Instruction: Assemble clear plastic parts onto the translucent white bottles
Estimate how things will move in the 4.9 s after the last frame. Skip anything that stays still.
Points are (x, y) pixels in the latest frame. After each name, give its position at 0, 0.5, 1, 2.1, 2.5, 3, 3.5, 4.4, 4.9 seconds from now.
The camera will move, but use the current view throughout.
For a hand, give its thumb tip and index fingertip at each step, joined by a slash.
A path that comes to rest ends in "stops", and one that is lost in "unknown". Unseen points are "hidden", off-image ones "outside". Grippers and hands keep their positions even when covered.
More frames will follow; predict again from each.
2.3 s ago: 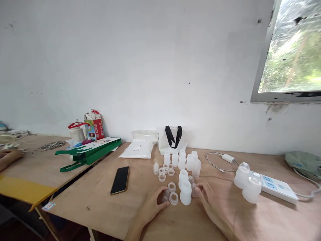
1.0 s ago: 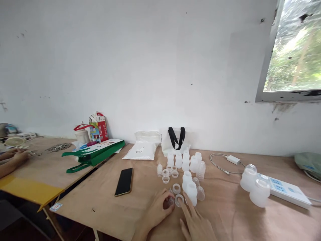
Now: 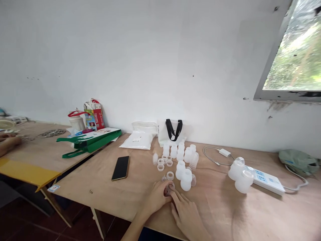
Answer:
clear screw ring: (171, 187) (170, 188) (179, 196) (179, 195) (180, 197) (180, 198) (181, 198) (177, 193) (181, 194)
clear bottle nipple: (168, 191) (168, 195) (173, 196) (176, 197) (176, 198) (178, 199) (180, 198) (177, 193) (181, 195)
left hand: (171, 199)/(174, 186) (168, 197)/(172, 195) (168, 181)/(167, 184) (179, 198)/(183, 203) (180, 196)/(186, 205) (182, 195)/(185, 205) (193, 213)/(192, 212) (174, 197)/(179, 190) (179, 197)/(184, 197)
right hand: (174, 206)/(167, 193) (172, 203)/(167, 191) (177, 201)/(175, 200) (176, 195)/(175, 195) (176, 195)/(176, 196) (177, 196)/(174, 194) (181, 196)/(177, 198) (176, 195)/(173, 190) (180, 193)/(181, 192)

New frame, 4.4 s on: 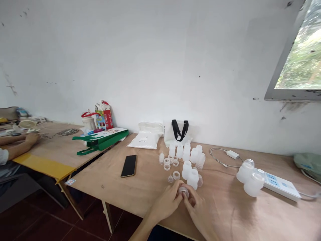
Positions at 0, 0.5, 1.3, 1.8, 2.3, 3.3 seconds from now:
clear screw ring: (184, 191) (188, 193) (188, 190) (213, 172) (201, 176) (190, 184)
clear bottle nipple: (184, 191) (188, 194) (188, 192) (213, 175) (202, 179) (193, 182)
translucent white bottle: (193, 179) (193, 179) (193, 179) (193, 179) (193, 179) (186, 192)
left hand: (181, 195)/(186, 189) (185, 195)/(191, 196) (189, 185)/(191, 189) (189, 188)/(188, 182) (193, 199)/(187, 177) (190, 202)/(191, 189)
right hand: (183, 194)/(180, 188) (187, 191)/(188, 191) (190, 190)/(188, 190) (214, 174)/(213, 169) (205, 176)/(202, 172) (193, 187)/(196, 191)

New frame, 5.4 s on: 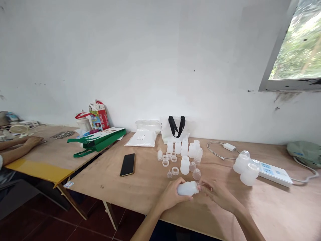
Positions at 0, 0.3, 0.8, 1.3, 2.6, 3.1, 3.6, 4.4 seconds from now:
clear screw ring: (195, 187) (194, 186) (185, 178) (185, 172) (185, 172) (184, 171) (192, 181) (192, 181)
clear bottle nipple: (199, 187) (198, 185) (185, 175) (185, 168) (185, 168) (186, 167) (196, 180) (193, 178)
translucent white bottle: (186, 189) (185, 187) (185, 185) (185, 179) (185, 179) (181, 178) (185, 186) (190, 188)
right hand: (198, 185)/(202, 194) (197, 182)/(203, 193) (191, 188)/(188, 178) (189, 183)/(189, 166) (195, 180)/(191, 171) (196, 173)/(195, 168) (197, 183)/(195, 177) (190, 185)/(187, 176)

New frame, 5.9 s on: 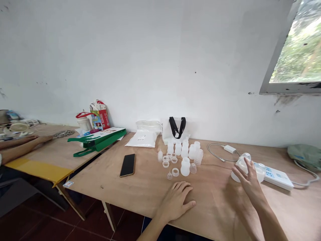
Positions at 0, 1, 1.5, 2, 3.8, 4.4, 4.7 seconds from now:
translucent white bottle: (259, 174) (270, 178) (276, 181) (275, 184) stops
clear dome cap: (261, 168) (273, 173) (279, 175) stops
clear screw ring: (176, 172) (176, 172) (176, 172) (176, 172) (181, 179) (183, 180) (184, 182)
clear bottle nipple: (170, 175) (170, 175) (170, 175) hidden (188, 180) (186, 181) (186, 182)
left hand: (196, 206)/(195, 191) (196, 206)/(195, 191) (195, 205)/(195, 191) (171, 183)/(175, 174) (181, 178)/(179, 179) (182, 176)/(185, 177) (184, 178)/(186, 183)

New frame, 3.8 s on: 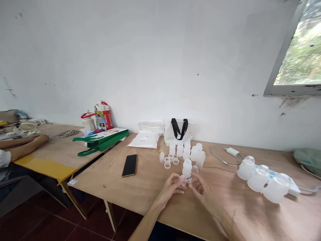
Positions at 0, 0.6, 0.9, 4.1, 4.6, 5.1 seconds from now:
clear screw ring: (183, 180) (185, 181) (186, 184) (188, 189) (188, 187) (186, 182)
clear bottle nipple: (190, 182) (188, 183) (188, 184) (188, 190) (188, 188) (186, 184)
left hand: (182, 179)/(181, 181) (184, 178)/(187, 179) (185, 180)/(188, 184) (188, 186)/(193, 186) (188, 186)/(187, 184) (185, 181)/(183, 177)
right hand: (190, 186)/(189, 177) (192, 186)/(185, 182) (191, 186)/(185, 184) (189, 185)/(186, 185) (187, 185)/(185, 185) (192, 182)/(184, 175)

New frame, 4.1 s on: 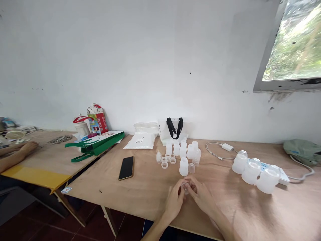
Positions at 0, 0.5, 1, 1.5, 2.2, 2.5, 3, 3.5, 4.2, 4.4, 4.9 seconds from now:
clear screw ring: (185, 187) (185, 185) (182, 181) (195, 166) (191, 174) (194, 180) (200, 181) (192, 180) (195, 182) (195, 182) (191, 187)
clear bottle nipple: (186, 189) (185, 186) (183, 183) (197, 170) (193, 172) (197, 178) (205, 181) (197, 180) (199, 181) (199, 182) (196, 187)
translucent white bottle: (184, 167) (184, 167) (184, 167) (184, 167) (188, 182) (188, 187) (190, 185) (182, 184) (182, 184) (182, 185) (178, 190)
left hand: (185, 184)/(190, 184) (185, 184)/(184, 182) (182, 180)/(180, 176) (181, 177)/(175, 168) (193, 187)/(188, 171) (194, 196)/(192, 179) (191, 191)/(190, 182) (180, 177)/(181, 179) (182, 183)/(183, 178) (181, 180)/(182, 179) (178, 178)/(179, 187)
right hand: (185, 184)/(183, 184) (184, 183)/(182, 184) (188, 180)/(180, 174) (197, 171)/(195, 160) (194, 175)/(188, 171) (196, 184)/(191, 172) (205, 181)/(199, 178) (197, 182)/(194, 180) (199, 176)/(200, 190) (198, 180)/(195, 184) (199, 189)/(193, 191)

